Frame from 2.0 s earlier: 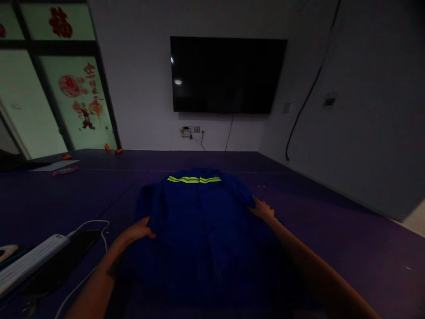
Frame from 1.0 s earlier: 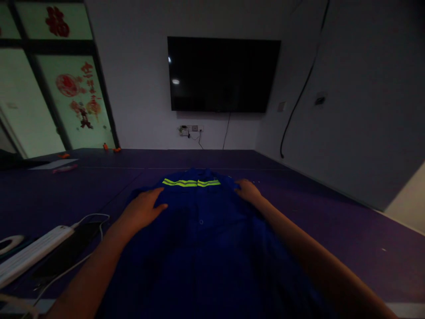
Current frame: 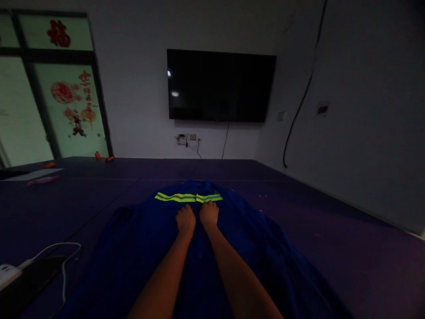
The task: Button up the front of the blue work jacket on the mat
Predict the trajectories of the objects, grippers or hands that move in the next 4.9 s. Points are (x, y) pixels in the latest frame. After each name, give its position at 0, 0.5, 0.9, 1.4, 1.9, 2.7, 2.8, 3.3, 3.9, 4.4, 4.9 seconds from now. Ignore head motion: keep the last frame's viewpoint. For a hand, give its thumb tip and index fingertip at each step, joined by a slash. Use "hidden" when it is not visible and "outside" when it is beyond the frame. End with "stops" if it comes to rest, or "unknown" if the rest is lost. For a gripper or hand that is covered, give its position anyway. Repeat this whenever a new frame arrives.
left hand: (191, 211)/(188, 210) (196, 205)/(196, 204) (198, 207)/(199, 208) (198, 207)/(198, 208) (198, 206)/(199, 207) (200, 204)/(203, 201) (200, 203)/(202, 200) (196, 202)/(198, 199) (196, 202)/(196, 197) (196, 203)/(196, 199) (196, 203)/(197, 204)

